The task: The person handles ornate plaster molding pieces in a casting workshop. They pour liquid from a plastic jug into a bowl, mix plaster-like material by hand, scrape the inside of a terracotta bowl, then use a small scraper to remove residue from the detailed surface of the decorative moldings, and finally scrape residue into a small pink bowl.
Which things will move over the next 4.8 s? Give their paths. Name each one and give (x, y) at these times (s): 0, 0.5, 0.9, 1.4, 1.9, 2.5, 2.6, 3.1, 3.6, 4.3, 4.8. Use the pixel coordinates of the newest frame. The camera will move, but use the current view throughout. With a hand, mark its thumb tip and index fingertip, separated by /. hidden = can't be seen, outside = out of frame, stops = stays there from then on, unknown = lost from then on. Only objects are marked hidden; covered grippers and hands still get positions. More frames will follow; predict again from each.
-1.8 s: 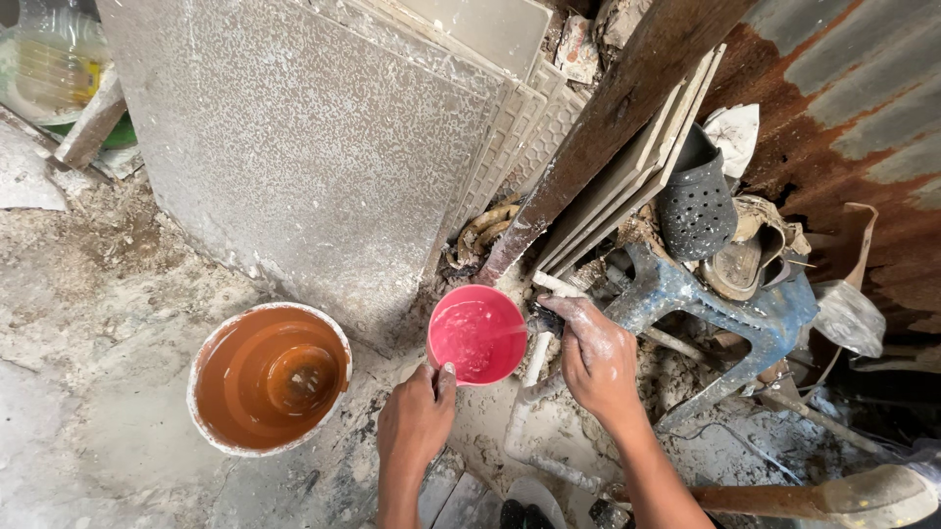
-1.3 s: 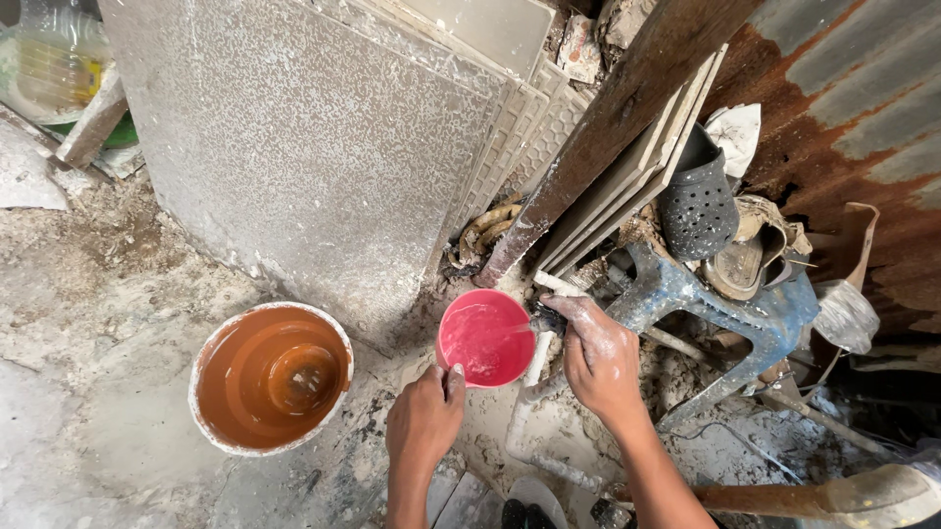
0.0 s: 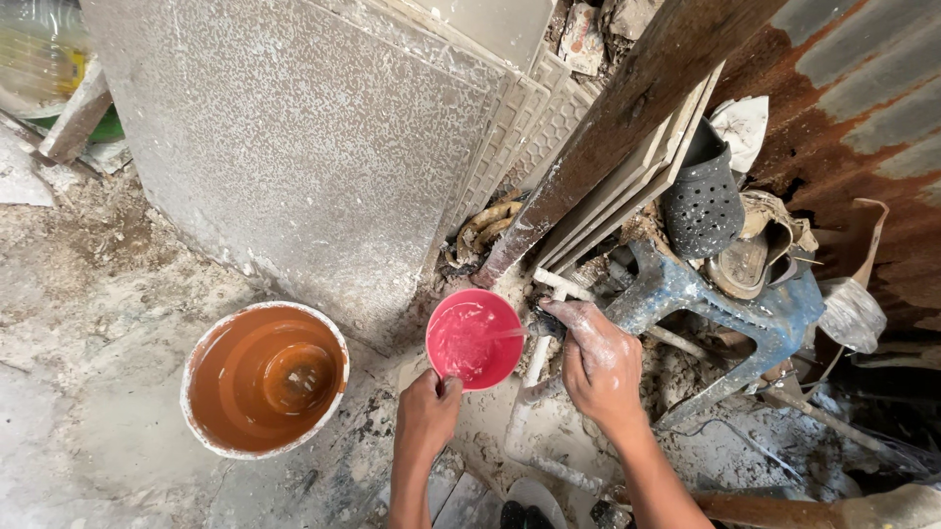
pink plastic water dipper: (475, 339) (482, 338) (485, 342) (493, 345) (495, 347) (490, 342) stops

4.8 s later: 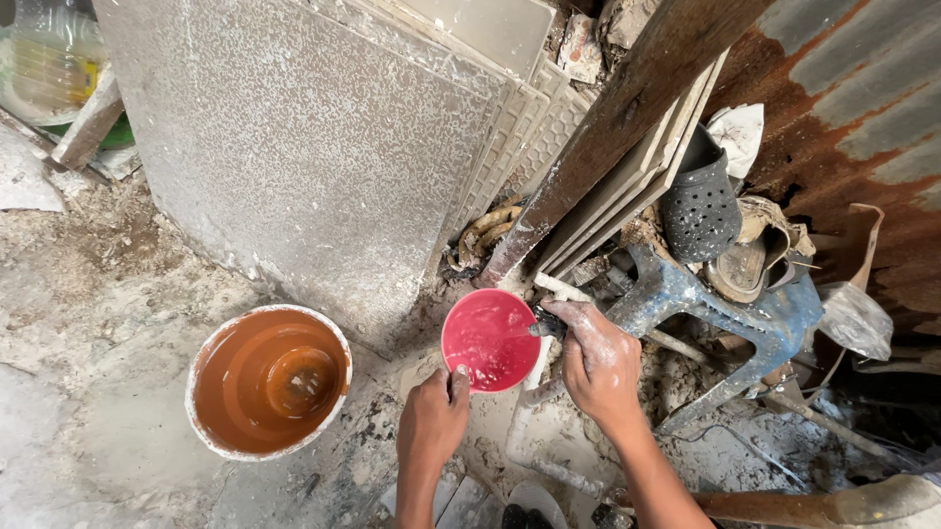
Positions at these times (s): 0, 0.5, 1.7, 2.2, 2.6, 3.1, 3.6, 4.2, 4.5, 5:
pink plastic water dipper: (491, 339) (497, 340) (491, 338) (491, 337) (493, 337) (497, 340) (499, 341) (485, 345) (409, 355) (275, 414)
black faucet handle: (548, 320) (550, 320) (550, 320) (550, 320) (549, 319) (551, 322) (550, 324) (567, 333) (576, 340) (576, 340)
left hand: (461, 379)/(458, 396) (466, 377)/(463, 392) (468, 382)/(471, 401) (473, 381)/(471, 400) (475, 383)/(474, 400) (478, 383)/(474, 397) (477, 389)/(477, 402) (461, 387)/(460, 399) (391, 403)/(393, 415) (287, 464)/(291, 480)
right hand: (576, 328)/(549, 304) (577, 326)/(549, 303) (574, 330)/(549, 305) (577, 331)/(549, 305) (577, 330)/(550, 305) (579, 332)/(550, 307) (585, 341)/(548, 315) (590, 351)/(576, 372) (547, 453)/(541, 460) (361, 388)/(353, 386)

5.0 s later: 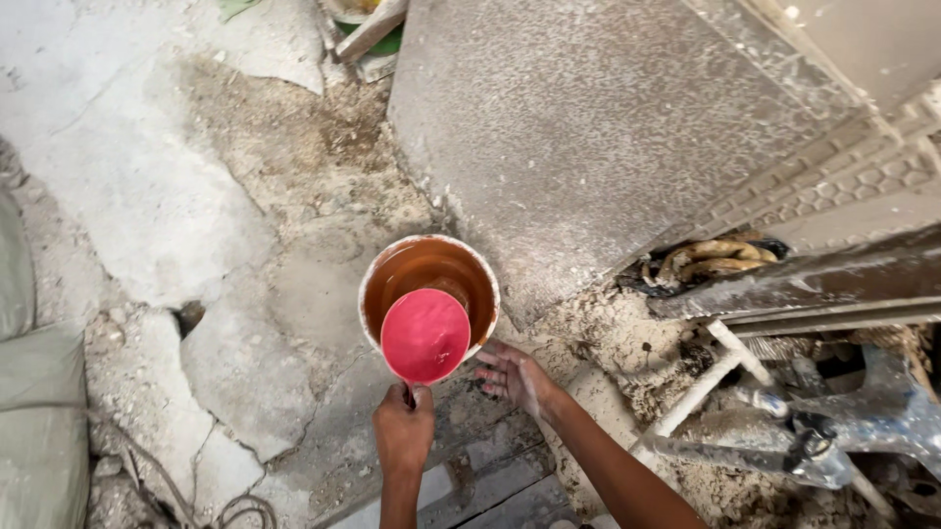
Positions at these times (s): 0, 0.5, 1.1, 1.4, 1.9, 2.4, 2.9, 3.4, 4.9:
pink plastic water dipper: (425, 336) (389, 352) (346, 343) (371, 330) (411, 289) (690, 392) (678, 377) (678, 374) (679, 369)
terracotta-colored bucket with white rim: (428, 297) (426, 308) (432, 314) stops
black faucet handle: (810, 438) (810, 438) (810, 438) (810, 438) (810, 438) (802, 423) (794, 410) (764, 393) (767, 390)
left hand: (421, 384)/(416, 397) (398, 402)/(390, 412) (377, 388)/(365, 391) (400, 377)/(387, 375) (432, 349)/(421, 337) (638, 428)/(625, 433) (636, 411)/(616, 421) (634, 404)/(615, 416) (633, 400)/(617, 411)
right hand: (498, 348)/(487, 342) (477, 356)/(474, 353) (480, 367)/(477, 361) (512, 377)/(501, 363) (810, 492)/(795, 435) (742, 376)/(769, 349) (777, 376)/(774, 360) (805, 395)/(792, 362) (799, 406)/(782, 376)

